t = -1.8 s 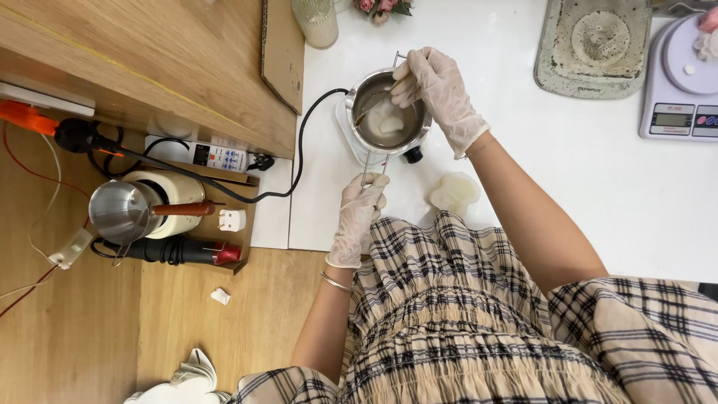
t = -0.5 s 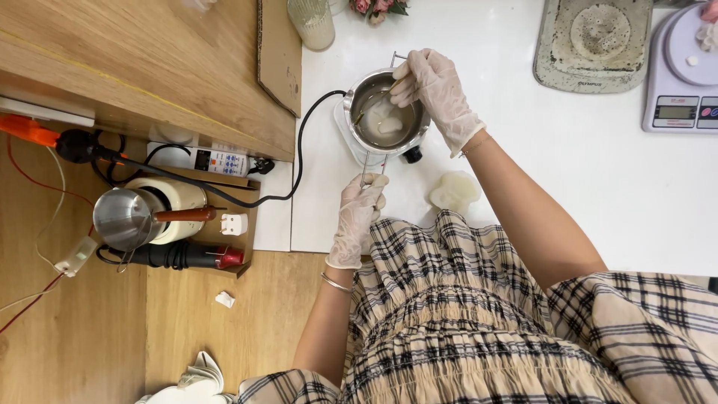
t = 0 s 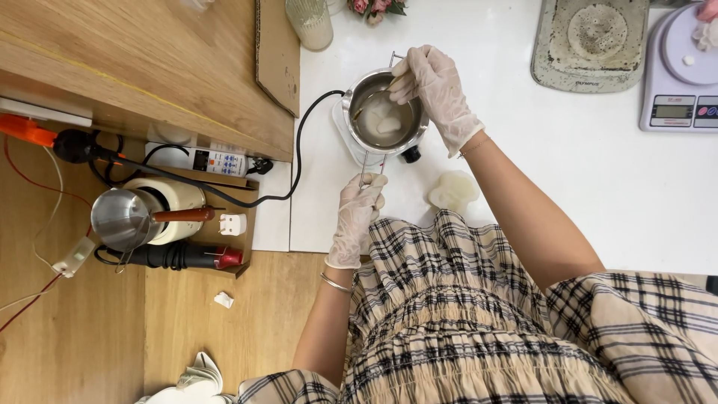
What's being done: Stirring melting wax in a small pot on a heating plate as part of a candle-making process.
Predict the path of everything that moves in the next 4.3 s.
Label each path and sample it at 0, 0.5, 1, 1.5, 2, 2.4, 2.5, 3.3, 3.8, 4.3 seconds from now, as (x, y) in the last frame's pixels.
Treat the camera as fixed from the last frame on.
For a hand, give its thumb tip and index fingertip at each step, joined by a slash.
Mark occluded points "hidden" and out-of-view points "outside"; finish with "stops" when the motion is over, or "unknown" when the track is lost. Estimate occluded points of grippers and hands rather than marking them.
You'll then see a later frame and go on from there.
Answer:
small gold stirring spoon: (381, 91) (374, 92) (376, 94) (376, 95) (382, 101) (382, 94) (382, 93) (413, 109) (415, 119) (413, 105)
right hand: (411, 49)/(402, 72) (402, 48)/(394, 67) (401, 49)/(395, 69) (401, 52)/(395, 74) (409, 54)/(401, 75) (408, 53)/(400, 74) (411, 53)/(400, 73) (425, 78)/(420, 96) (437, 94)/(428, 109) (434, 98)/(427, 98)

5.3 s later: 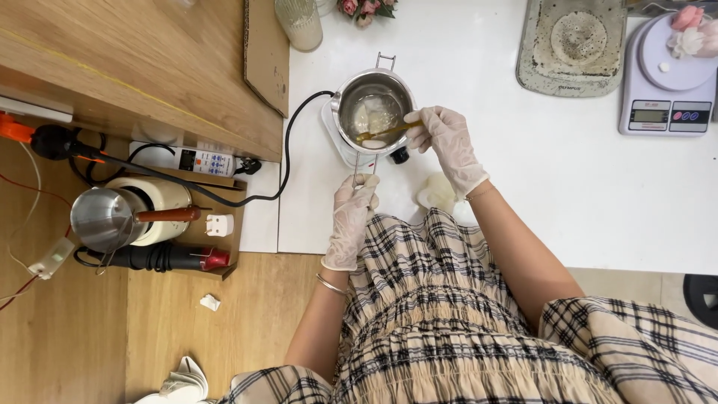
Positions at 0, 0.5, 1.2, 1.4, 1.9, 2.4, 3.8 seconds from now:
small gold stirring spoon: (393, 129) (400, 125) (394, 135) (403, 106) (398, 125) (404, 127) (397, 123)
right hand: (425, 107)/(410, 120) (429, 108)/(415, 114) (428, 114)/(414, 125) (434, 100)/(417, 105) (432, 105)/(412, 119) (424, 115)/(413, 121) (411, 134)/(403, 127)

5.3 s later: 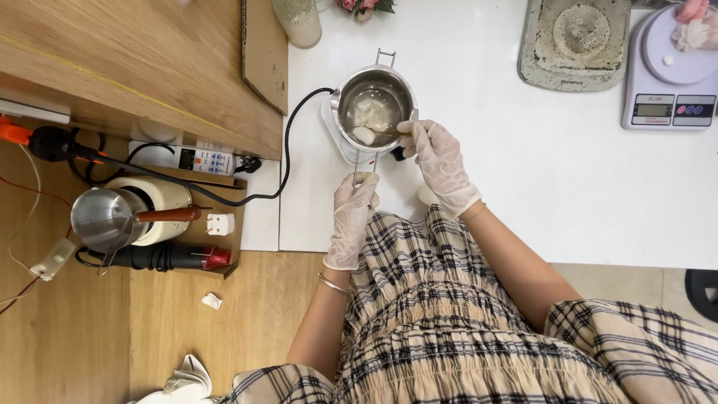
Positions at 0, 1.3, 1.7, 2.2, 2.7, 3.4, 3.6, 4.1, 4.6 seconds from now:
small gold stirring spoon: (392, 132) (400, 108) (400, 105) (394, 133) (400, 127) (394, 124) (396, 128) (404, 124) (411, 101)
right hand: (415, 128)/(403, 129) (417, 113)/(408, 107) (423, 111)/(408, 109) (423, 116)/(408, 125) (421, 120)/(410, 122) (418, 117)/(407, 118) (422, 116)/(405, 126) (420, 121)/(413, 117) (425, 110)/(416, 103)

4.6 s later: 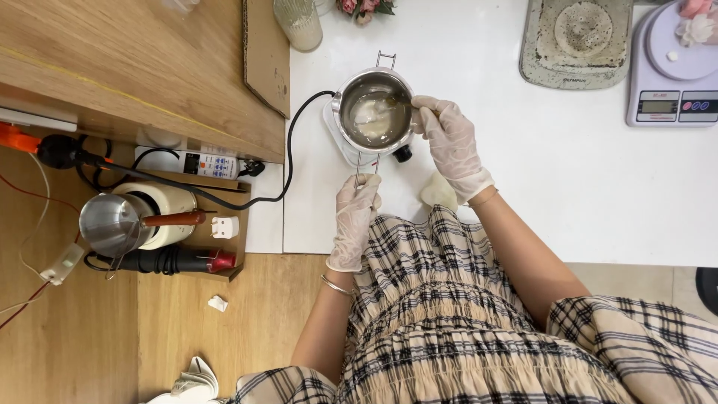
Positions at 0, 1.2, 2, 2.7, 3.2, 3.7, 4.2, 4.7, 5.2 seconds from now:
small gold stirring spoon: (408, 103) (395, 124) (391, 129) (404, 105) (394, 135) (393, 121) (395, 123) (389, 136) (397, 117)
right hand: (423, 112)/(414, 105) (422, 110)/(407, 116) (410, 125)/(400, 121) (418, 121)/(410, 108) (415, 126)/(403, 129) (409, 132)/(402, 121) (410, 129)/(405, 124) (407, 131)/(401, 128) (408, 126)/(401, 117)

